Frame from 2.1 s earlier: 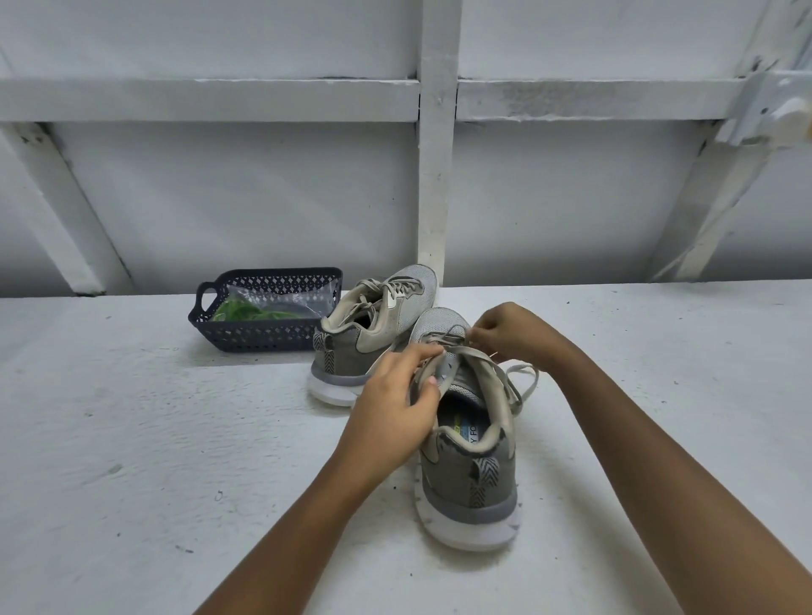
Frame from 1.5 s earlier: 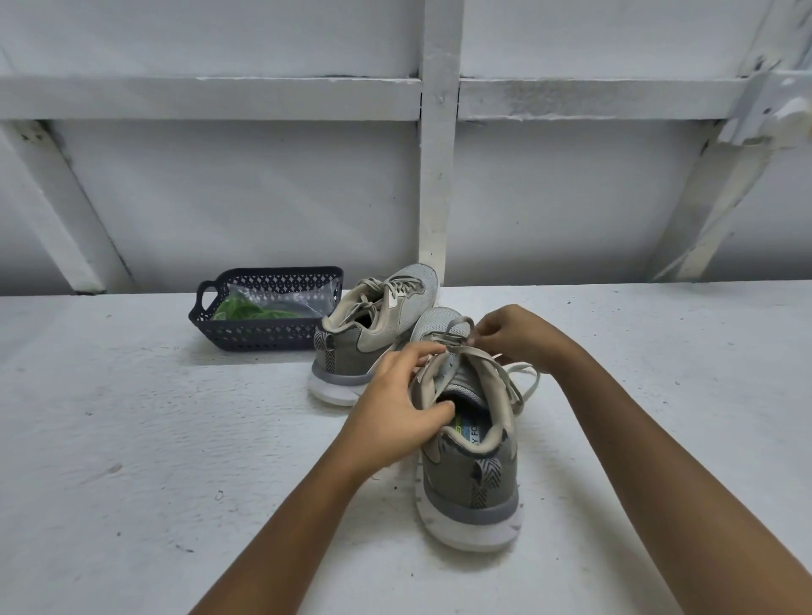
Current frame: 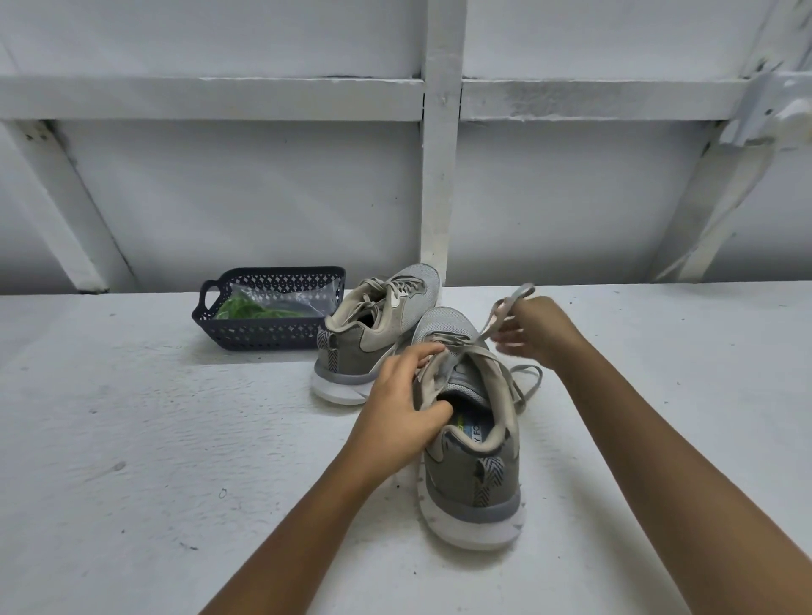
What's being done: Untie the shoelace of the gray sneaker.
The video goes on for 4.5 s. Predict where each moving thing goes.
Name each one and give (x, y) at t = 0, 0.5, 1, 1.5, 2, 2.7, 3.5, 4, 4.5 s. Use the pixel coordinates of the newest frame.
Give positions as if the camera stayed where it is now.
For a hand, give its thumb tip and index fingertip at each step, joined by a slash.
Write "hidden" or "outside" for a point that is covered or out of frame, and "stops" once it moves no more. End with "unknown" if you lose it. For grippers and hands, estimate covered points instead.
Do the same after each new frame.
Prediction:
gray shoelace: (488, 330) (486, 323) (478, 345) (476, 344) (476, 346) (477, 346) (466, 342) (469, 336) (464, 340)
left hand: (445, 406)/(453, 346) (445, 406)/(456, 348) (445, 407)/(454, 348) (444, 407)/(455, 346) (445, 408)/(455, 348) (453, 365)/(451, 344) (432, 328)/(439, 335) (442, 300)/(454, 298) (433, 324)/(434, 328)
right hand: (502, 314)/(492, 319) (513, 298)/(501, 300) (479, 332)/(478, 341) (471, 333)/(476, 340) (469, 339)/(480, 349) (495, 332)/(516, 313) (475, 365)/(475, 361) (485, 371)/(505, 403) (484, 368)/(495, 401)

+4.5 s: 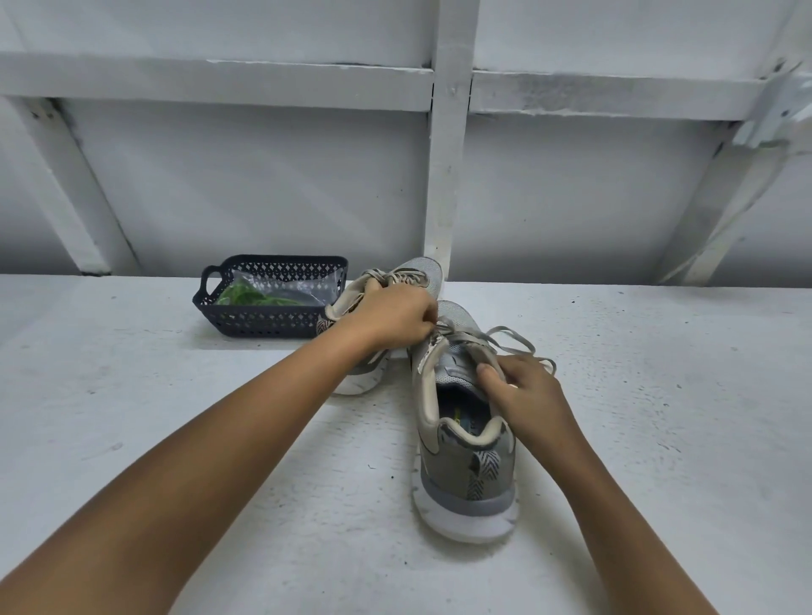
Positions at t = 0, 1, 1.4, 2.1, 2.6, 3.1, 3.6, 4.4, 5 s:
gray shoelace: (464, 335) (450, 329) (448, 328) (444, 329) (456, 331) (457, 332) (451, 331) stops
left hand: (433, 317)/(434, 321) (410, 285)/(417, 272) (408, 279)/(405, 275) (397, 272)/(389, 262) (430, 316)/(429, 310) (432, 323)/(431, 319) (417, 304)/(423, 294) (407, 320)/(409, 299) (451, 366)/(435, 326)
right hand: (483, 363)/(493, 396) (483, 364)/(490, 384) (485, 364)/(481, 380) (484, 362)/(472, 370) (480, 363)/(470, 378) (481, 365)/(471, 377) (480, 365)/(470, 377) (490, 332)/(488, 357) (511, 357)/(510, 373)

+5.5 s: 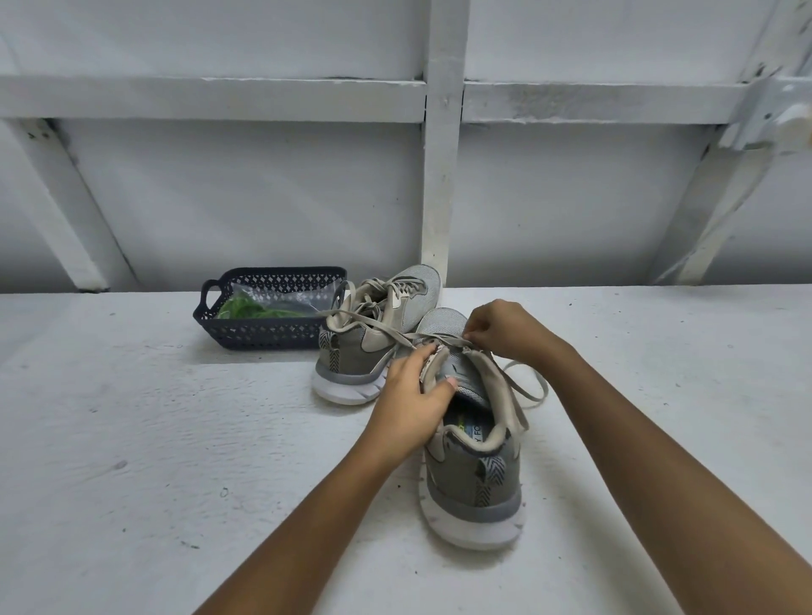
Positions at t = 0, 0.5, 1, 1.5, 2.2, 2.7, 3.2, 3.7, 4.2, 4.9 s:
gray shoelace: (452, 340) (451, 340) (454, 334) (456, 335) (457, 337) (457, 339) (460, 338) (468, 339) (483, 340) (476, 342)
right hand: (472, 332)/(468, 337) (479, 309)/(476, 313) (474, 310)/(477, 326) (474, 327)/(477, 337) (474, 329)/(480, 344) (467, 328)/(475, 345) (470, 314)/(477, 334) (477, 301)/(480, 325) (486, 301)/(490, 321) (472, 333)/(477, 340)

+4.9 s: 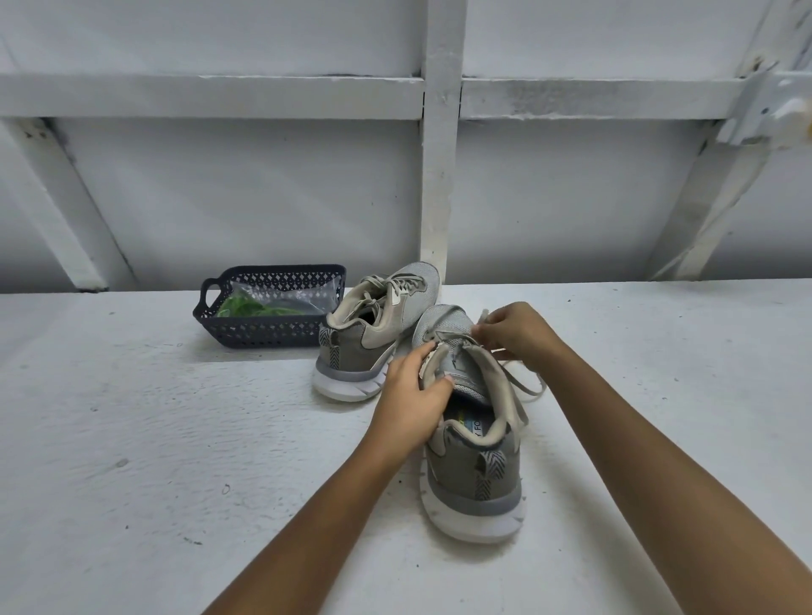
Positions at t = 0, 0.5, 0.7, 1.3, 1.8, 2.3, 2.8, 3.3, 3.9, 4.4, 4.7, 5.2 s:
gray shoelace: (476, 339) (482, 342) (459, 336) (441, 303) (445, 316) (442, 316) (442, 318) (430, 316) (430, 314) (429, 315) (437, 314) (435, 313)
left hand: (447, 372)/(438, 334) (453, 364)/(437, 336) (447, 309)/(433, 314) (400, 270)/(394, 264) (426, 310)/(421, 304) (425, 321)/(422, 316) (423, 312)/(431, 300) (386, 277)/(395, 257) (390, 288)/(404, 267) (383, 294)/(388, 280) (421, 317)/(409, 310) (406, 284)/(398, 289)
right hand: (472, 330)/(477, 337) (484, 300)/(491, 327) (462, 339)/(472, 347) (470, 346)/(477, 351) stops

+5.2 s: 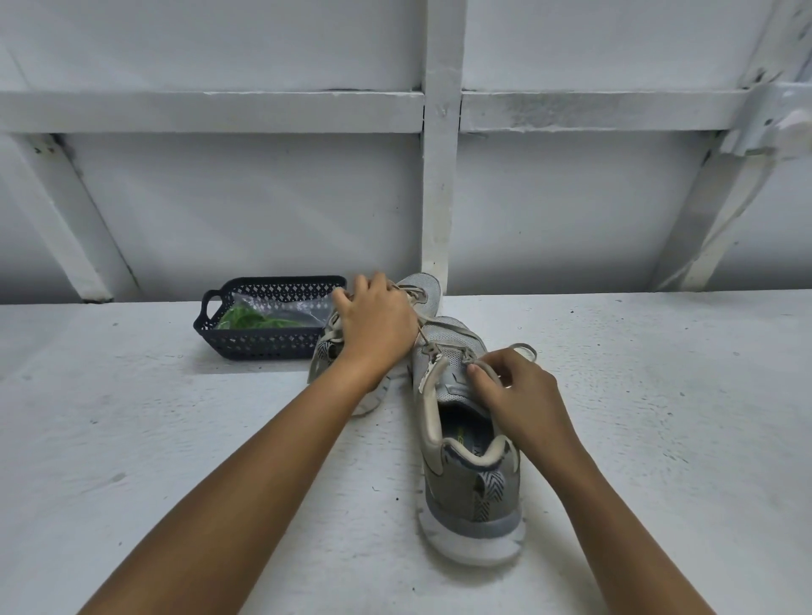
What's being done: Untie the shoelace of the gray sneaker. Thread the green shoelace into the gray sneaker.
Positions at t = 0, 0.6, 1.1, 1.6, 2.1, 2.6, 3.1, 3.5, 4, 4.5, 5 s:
gray shoelace: (435, 326) (433, 324) (442, 321) (436, 323) (446, 323) (382, 304) (410, 258) (383, 264) (401, 277) (390, 268) (391, 284)
left hand: (405, 297)/(398, 301) (414, 274)/(419, 284) (443, 293)/(450, 301) (437, 311)/(444, 315) (469, 264)/(513, 305) (373, 219)/(407, 232) (403, 224)/(434, 290) (390, 200)/(427, 219) (392, 224)/(457, 284) (371, 190)/(448, 244) (380, 219)/(449, 279)
right hand: (472, 363)/(472, 364) (471, 347)/(473, 368) (435, 307)/(416, 294) (420, 295)/(411, 296) (427, 308)/(428, 326) (387, 335)/(397, 361) (417, 202)/(424, 224) (393, 311)/(394, 333) (401, 219)/(411, 234) (403, 317)/(399, 337) (400, 237)/(405, 252)

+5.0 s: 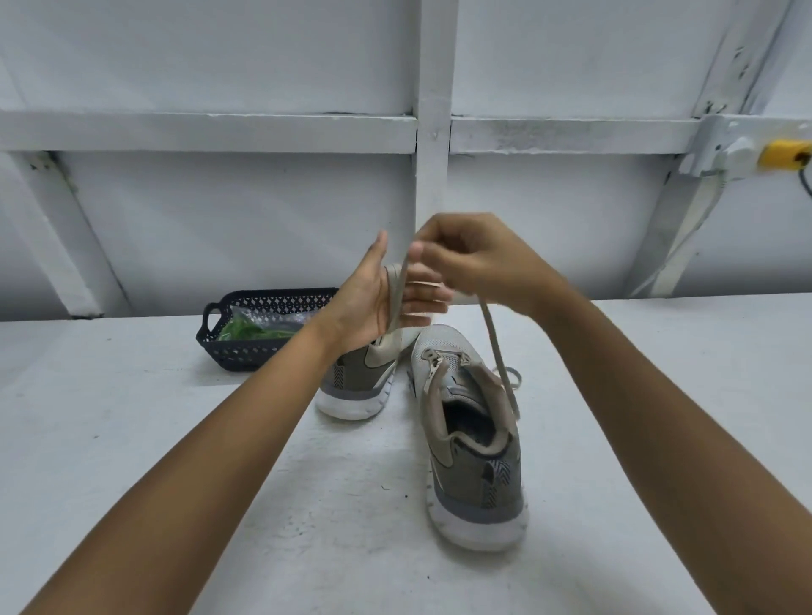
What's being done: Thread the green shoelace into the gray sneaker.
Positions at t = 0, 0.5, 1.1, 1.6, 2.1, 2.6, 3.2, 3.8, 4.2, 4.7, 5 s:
gray shoelace: (398, 292) (390, 279) (401, 292) (392, 266) (396, 295) (394, 272) (397, 316) (399, 312) (400, 332) (291, 345) (259, 378)
left hand: (385, 233)/(449, 287) (372, 207)/(447, 259) (390, 232)/(455, 294) (365, 196)/(446, 243) (390, 229)/(452, 279) (370, 199)/(446, 245) (403, 249)/(432, 330) (419, 269)/(422, 327) (409, 272)/(406, 302) (289, 308)/(302, 322) (260, 341)/(265, 350)
right hand: (410, 249)/(416, 262) (404, 309)/(406, 324) (409, 224)/(414, 236) (404, 334)/(415, 351) (388, 254)/(402, 266) (413, 311)/(407, 332) (410, 275)/(409, 276) (417, 290)/(419, 296) (412, 291)/(418, 295) (301, 304)/(305, 310) (276, 349)/(281, 343)

